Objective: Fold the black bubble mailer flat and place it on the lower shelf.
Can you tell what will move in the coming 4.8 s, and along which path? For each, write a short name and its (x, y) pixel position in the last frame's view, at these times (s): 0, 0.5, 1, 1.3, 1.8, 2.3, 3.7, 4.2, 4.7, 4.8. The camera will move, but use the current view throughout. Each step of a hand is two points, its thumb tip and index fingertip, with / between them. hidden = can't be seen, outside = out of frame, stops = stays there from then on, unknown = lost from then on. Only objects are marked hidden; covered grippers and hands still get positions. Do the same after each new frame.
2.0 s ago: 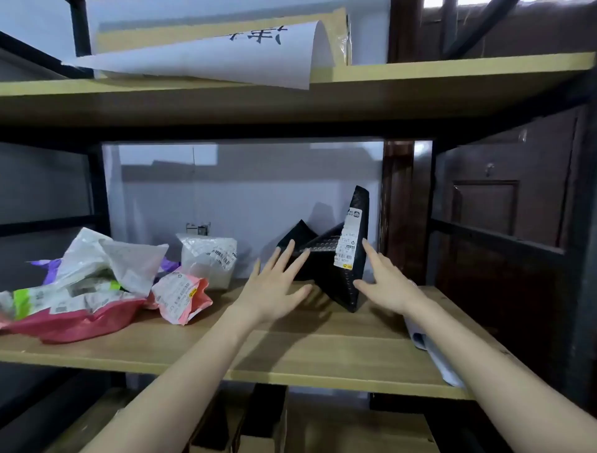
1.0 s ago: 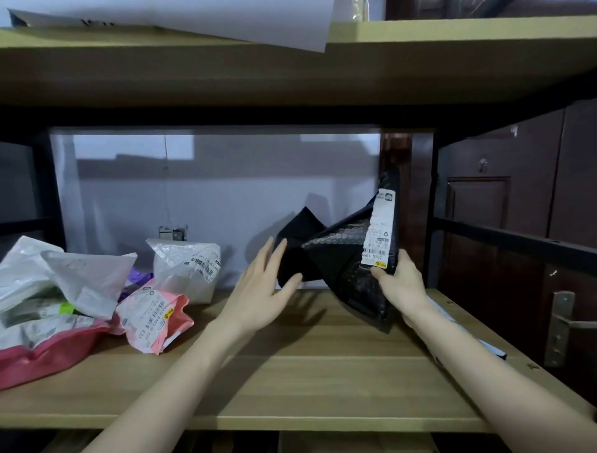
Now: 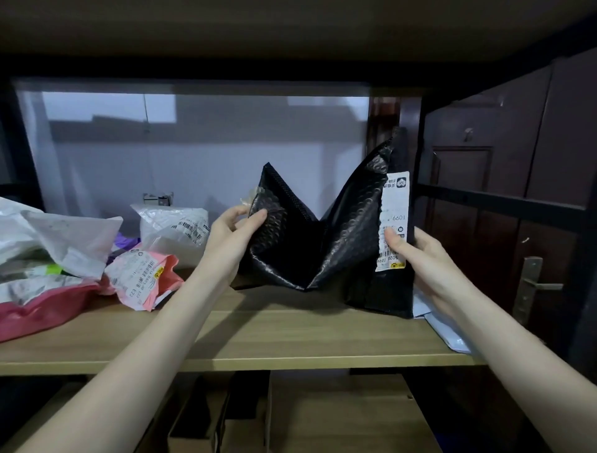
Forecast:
black bubble mailer: (325, 245) (331, 229) (334, 227) (344, 232) (332, 242) (301, 277) (310, 303) (318, 317) (318, 322) (319, 323)
left hand: (266, 212)/(265, 210) (237, 205)/(225, 208) (331, 285)/(324, 174) (331, 279)/(319, 169) (337, 287)/(315, 216) (261, 213)/(278, 239) (289, 244)/(243, 212) (312, 288)/(296, 252) (313, 308)/(301, 274) (313, 309)/(302, 277)
right hand: (383, 230)/(374, 225) (407, 221)/(400, 215) (399, 211)/(393, 226) (401, 226)/(383, 243) (366, 276)/(351, 222) (330, 337)/(306, 277) (342, 281)/(358, 230) (326, 288)/(330, 251) (324, 307)/(327, 273) (324, 307)/(327, 274)

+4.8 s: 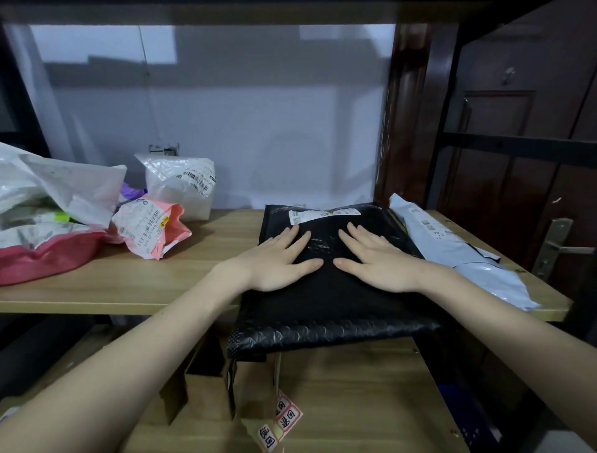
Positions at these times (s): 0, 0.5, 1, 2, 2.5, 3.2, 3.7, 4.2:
black bubble mailer: (327, 276) (330, 271) (332, 277) (313, 298) (301, 302) (320, 369) outside outside
left hand: (322, 261)/(312, 230) (318, 246)/(306, 230) (327, 242)/(320, 221) (289, 244)/(290, 222) (286, 246)/(285, 233) (313, 289)/(296, 249) (299, 324)/(296, 247) (314, 423)/(326, 371)
right hand: (333, 260)/(337, 227) (335, 255)/(336, 234) (330, 244)/(333, 223) (315, 257)/(321, 237) (306, 265)/(309, 242) (353, 309)/(342, 267) (429, 340)/(406, 289) (411, 442)/(393, 389)

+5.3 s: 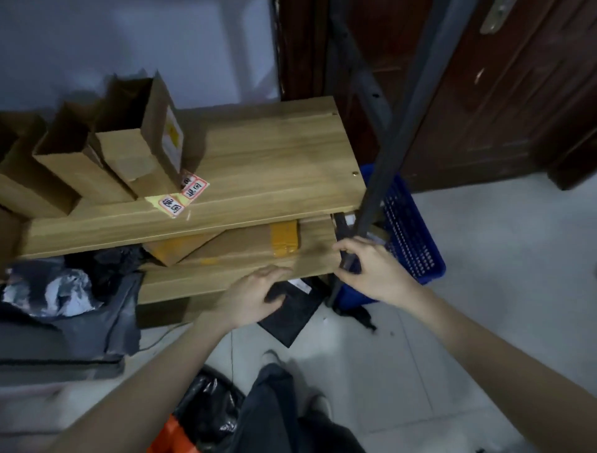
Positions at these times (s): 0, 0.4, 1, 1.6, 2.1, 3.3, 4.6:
black bubble mailer: (293, 308) (293, 308) (295, 304) (299, 314) (319, 324) (251, 186) (278, 171)
left hand: (284, 293)/(293, 268) (309, 319)/(312, 302) (313, 297)/(317, 277) (314, 299)/(316, 299) (355, 294)/(349, 293) unknown
right hand: (334, 267)/(330, 245) (343, 309)/(342, 293) (329, 316)/(332, 304) (327, 311)/(329, 298) (358, 294)/(368, 298) (331, 35)/outside (298, 154)/(321, 108)

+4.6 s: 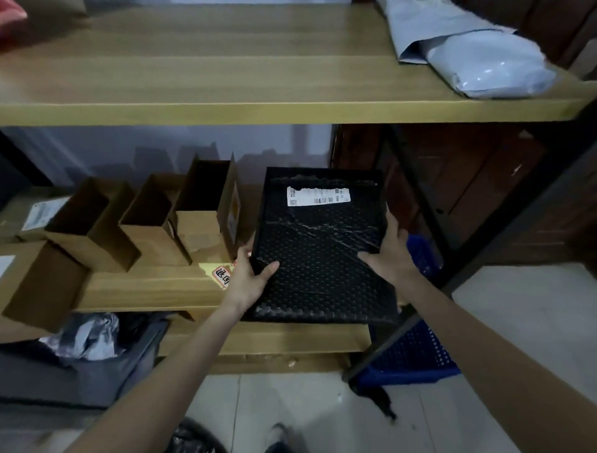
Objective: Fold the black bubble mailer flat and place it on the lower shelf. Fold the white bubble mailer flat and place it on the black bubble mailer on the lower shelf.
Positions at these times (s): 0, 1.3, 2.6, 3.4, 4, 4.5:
black bubble mailer: (320, 243) (314, 247) (308, 222) stops
left hand: (278, 262)/(257, 247) (305, 252)/(298, 224) outside outside outside outside
right hand: (357, 250)/(383, 210) (320, 249)/(325, 220) outside outside outside outside

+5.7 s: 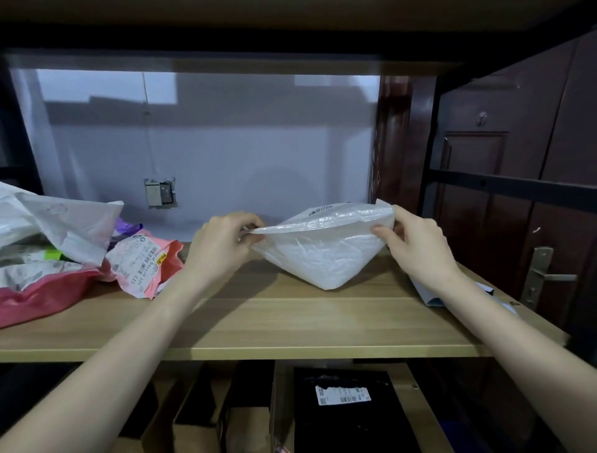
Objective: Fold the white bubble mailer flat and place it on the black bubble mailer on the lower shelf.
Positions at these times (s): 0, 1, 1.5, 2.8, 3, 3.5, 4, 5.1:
white bubble mailer: (322, 243) (314, 251) (308, 247) (315, 247) (316, 246) (318, 234) (324, 266) (315, 297)
left hand: (256, 232)/(263, 233) (296, 207)/(309, 209) (277, 235)/(285, 226) (292, 253)/(297, 225) (290, 236)/(289, 238) (242, 199)/(245, 209) (260, 193)/(246, 189) (307, 283)/(313, 266)
right hand: (374, 225)/(380, 228) (365, 258)/(329, 221) (351, 260)/(340, 241) (354, 227)/(347, 227) (351, 224)/(350, 223) (386, 203)/(385, 204) (372, 234)/(377, 205) (317, 292)/(311, 271)

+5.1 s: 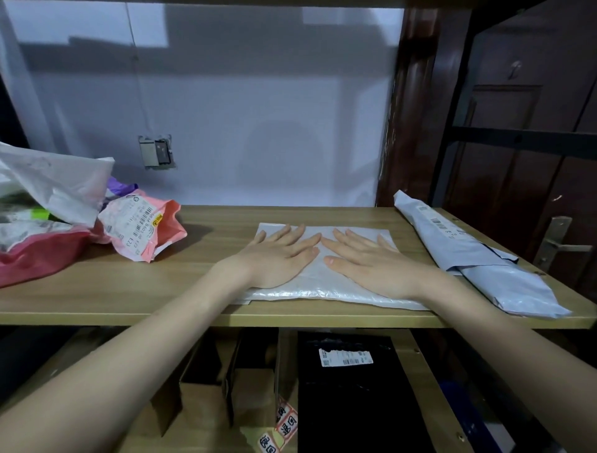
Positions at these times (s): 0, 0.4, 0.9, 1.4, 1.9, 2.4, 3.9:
white bubble mailer: (324, 264) (323, 264) (324, 265) (322, 265) (328, 319) outside (362, 399)
left hand: (315, 249)/(321, 232) (316, 252)/(321, 237) (323, 258)/(315, 230) (277, 236)/(254, 224) (270, 256)/(254, 218) (395, 407)/(381, 394) (355, 431)/(340, 396)
right hand: (326, 259)/(319, 236) (325, 262)/(318, 241) (324, 264)/(320, 241) (336, 251)/(330, 239) (401, 294)/(393, 233) (463, 425)/(450, 370) (382, 428)/(382, 395)

